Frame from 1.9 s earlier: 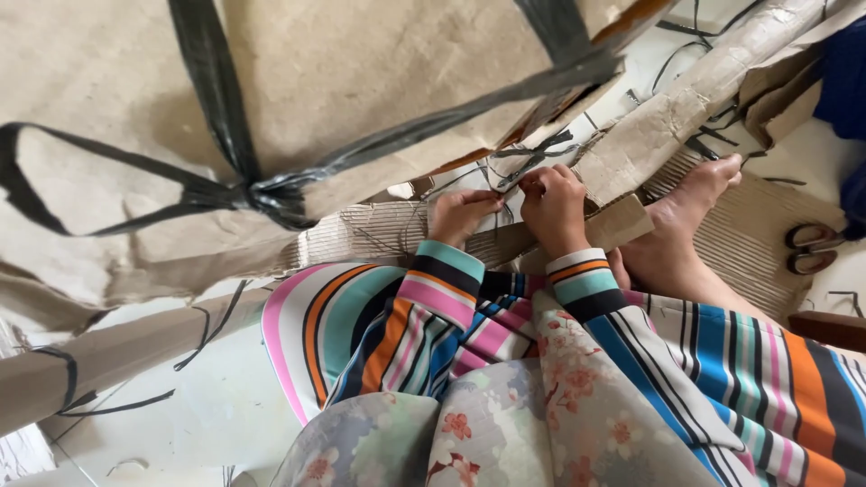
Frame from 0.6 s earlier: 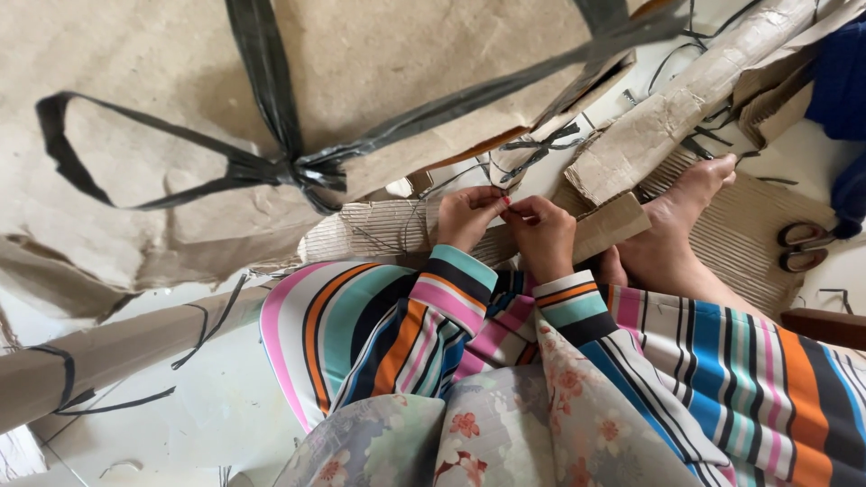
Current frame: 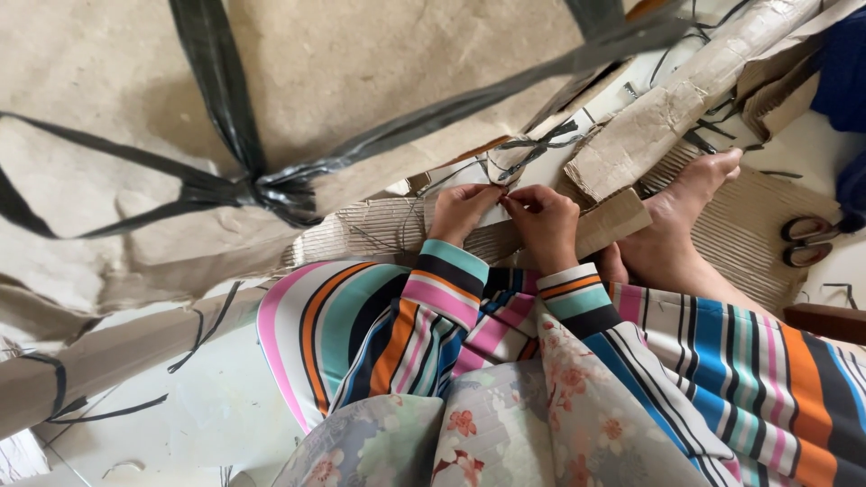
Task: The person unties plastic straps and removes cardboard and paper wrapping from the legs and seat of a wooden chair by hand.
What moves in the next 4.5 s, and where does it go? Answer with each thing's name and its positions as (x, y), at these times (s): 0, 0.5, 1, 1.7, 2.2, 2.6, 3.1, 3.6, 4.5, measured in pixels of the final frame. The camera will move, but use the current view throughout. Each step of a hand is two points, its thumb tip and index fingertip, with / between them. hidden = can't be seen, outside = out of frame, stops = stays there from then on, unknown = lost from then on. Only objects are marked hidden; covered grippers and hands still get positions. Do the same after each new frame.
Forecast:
cardboard-wrapped wooden chair: (271, 108) (271, 108) (271, 108) (271, 108) (271, 108) (271, 108) (271, 108) outside hidden
left hand: (503, 190)/(503, 189) (502, 191)/(502, 193) (502, 193)/(499, 191) (505, 190)/(499, 190) (497, 188)/(493, 186) (490, 193)/(488, 186) (445, 236)/(470, 227) (463, 246)/(296, 234) (384, 175)/(230, 145)
right hand: (507, 201)/(511, 194) (508, 196)/(506, 193) (509, 190)/(507, 191) (506, 196)/(508, 191) (534, 184)/(531, 175) (529, 176)/(531, 167) (514, 177)/(582, 116) (496, 133)/(542, 76) (456, 183)/(486, 111)

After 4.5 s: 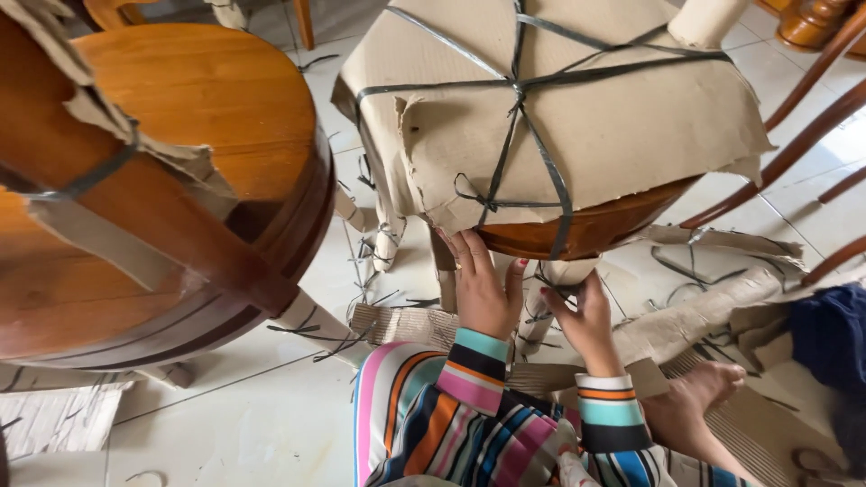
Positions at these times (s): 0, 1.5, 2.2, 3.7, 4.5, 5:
cardboard-wrapped wooden chair: (534, 115) (576, 135) (514, 140) (653, 166) (591, 146) (585, 155)
left hand: (523, 261)/(466, 226) (544, 338)/(488, 306) (555, 377)/(532, 344) (494, 281)/(461, 235) (549, 338)/(532, 294) (516, 351)/(512, 317)
right hand: (544, 292)/(569, 260) (580, 322)/(570, 317) (636, 325)/(637, 319) (606, 330)/(620, 328) (542, 310)/(560, 305) (539, 308)/(560, 300)

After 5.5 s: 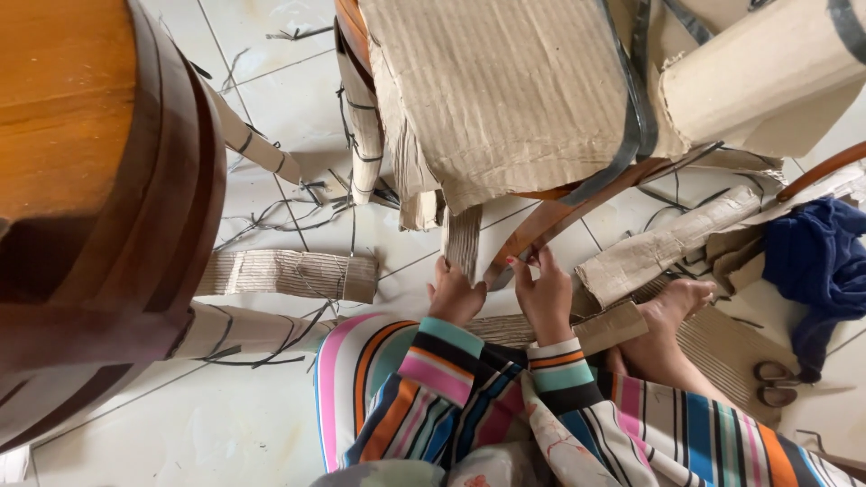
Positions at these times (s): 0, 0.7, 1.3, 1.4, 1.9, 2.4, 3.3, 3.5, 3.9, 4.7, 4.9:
short torn cardboard piece: (463, 243) (472, 268) (547, 264) (549, 261) (540, 240) (527, 246) stops
long narrow cardboard strip: (582, 334) (582, 334) (582, 334) (582, 334) (582, 334) (582, 334) (575, 336) (585, 347) (698, 377) (603, 256) (603, 256)
left hand: (483, 283)/(456, 256) (435, 278)/(433, 251) (497, 289)/(480, 235) (509, 288)/(493, 233) (508, 261)/(502, 247) (488, 242)/(494, 225) (528, 371)/(551, 371) (530, 380)/(551, 379) (640, 472)/(677, 481) (600, 345)/(624, 326) (596, 348)/(609, 320)
right hand: (509, 260)/(527, 256) (510, 292)/(492, 285) (579, 246)/(575, 257) (580, 245)/(577, 253) (599, 243)/(593, 243) (576, 249)/(614, 219) (596, 342)/(616, 303) (611, 329)/(616, 318) (854, 349)/outside (709, 296)/(745, 254) (669, 305)/(673, 296)

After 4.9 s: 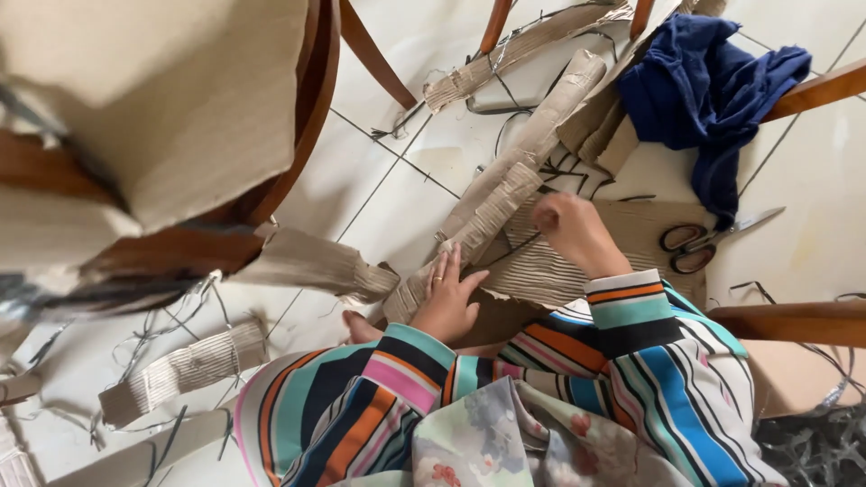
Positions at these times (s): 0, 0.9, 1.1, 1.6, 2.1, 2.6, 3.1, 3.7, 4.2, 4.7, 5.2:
thin black plastic strap: (511, 253) (511, 253) (531, 242) (506, 259) (495, 216) (494, 204) (463, 223) (447, 231) (448, 228) (439, 238) (411, 382)
left hand: (476, 309)/(482, 273) (484, 297)/(482, 258) (485, 296)/(483, 259) (510, 285)/(496, 232) (459, 237)/(478, 233) (418, 219)/(440, 212) (469, 229)/(461, 213) (408, 217)/(416, 207) (468, 232)/(473, 223) (431, 224)/(444, 223) (369, 331)/(376, 326)
right hand: (534, 229)/(535, 217) (536, 234)/(544, 185) (555, 207)/(551, 198) (525, 244)/(519, 237) (509, 217)/(504, 224) (513, 214)/(504, 226) (479, 239)/(476, 244) (504, 253)/(501, 262) (481, 257)/(472, 261) (504, 277)/(499, 283) (468, 317)/(464, 326)

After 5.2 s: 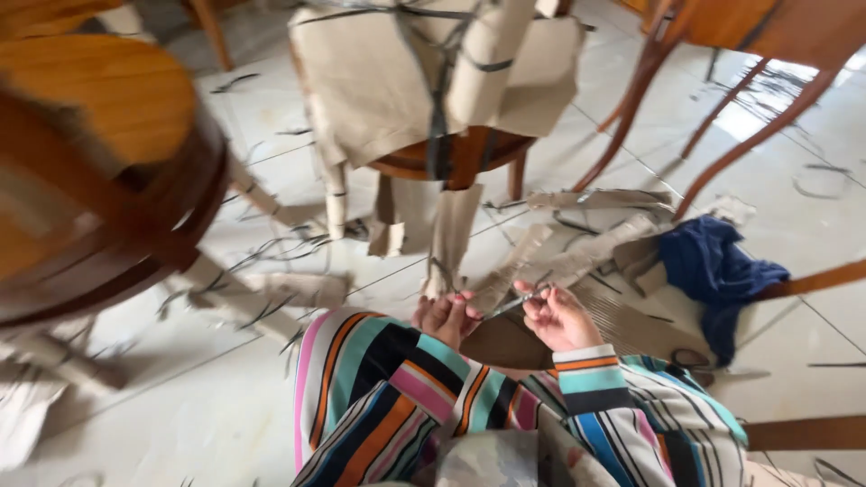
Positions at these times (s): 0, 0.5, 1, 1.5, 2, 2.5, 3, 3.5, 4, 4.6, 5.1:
thin black plastic strap: (501, 308) (426, 281) (454, 259) (482, 258) (521, 232) (471, 216) (441, 213) (409, 211) (421, 202) (451, 217) (452, 210)
left hand: (459, 292)/(464, 292) (405, 250)/(418, 245) (435, 246)/(439, 250) (450, 233)/(430, 217) (450, 240)/(431, 222) (437, 217)/(434, 234) (408, 217)/(397, 206) (406, 210)/(406, 205) (408, 207)/(413, 205) (444, 203)/(451, 196) (444, 205)/(447, 205)
right hand: (549, 288)/(543, 296) (445, 310)/(445, 306) (482, 274)/(482, 272) (516, 265)/(515, 270) (544, 250)/(546, 249) (495, 212)/(490, 210) (486, 228)/(490, 209) (462, 229)/(455, 232) (444, 218)/(436, 224) (459, 230)/(452, 234) (450, 217)/(442, 224)

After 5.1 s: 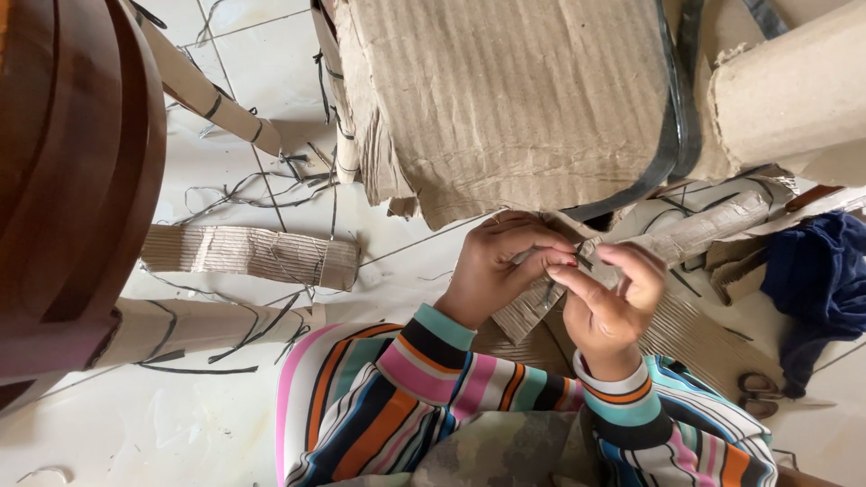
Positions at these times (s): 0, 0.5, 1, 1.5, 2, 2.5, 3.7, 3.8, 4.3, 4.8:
thin black plastic strap: (578, 256) (586, 257) (578, 247) (559, 252) (568, 234) (591, 227) (594, 235) (596, 237) (586, 239) (587, 239)
left hand: (570, 251)/(573, 250) (576, 259)/(587, 247) (574, 243)/(547, 236) (575, 267)/(568, 271) (535, 244)/(541, 250) (592, 274)/(586, 264) (585, 242)/(600, 250) (580, 242)/(598, 250) (566, 243)/(589, 239) (572, 240)/(591, 232)
right hand: (566, 261)/(551, 270) (583, 248)/(573, 262) (574, 259)/(562, 265) (582, 263)/(573, 265) (616, 221)/(631, 243) (604, 218)/(623, 238) (599, 244)/(590, 247) (605, 242)/(593, 245) (603, 237)/(589, 241) (590, 239)/(587, 244)

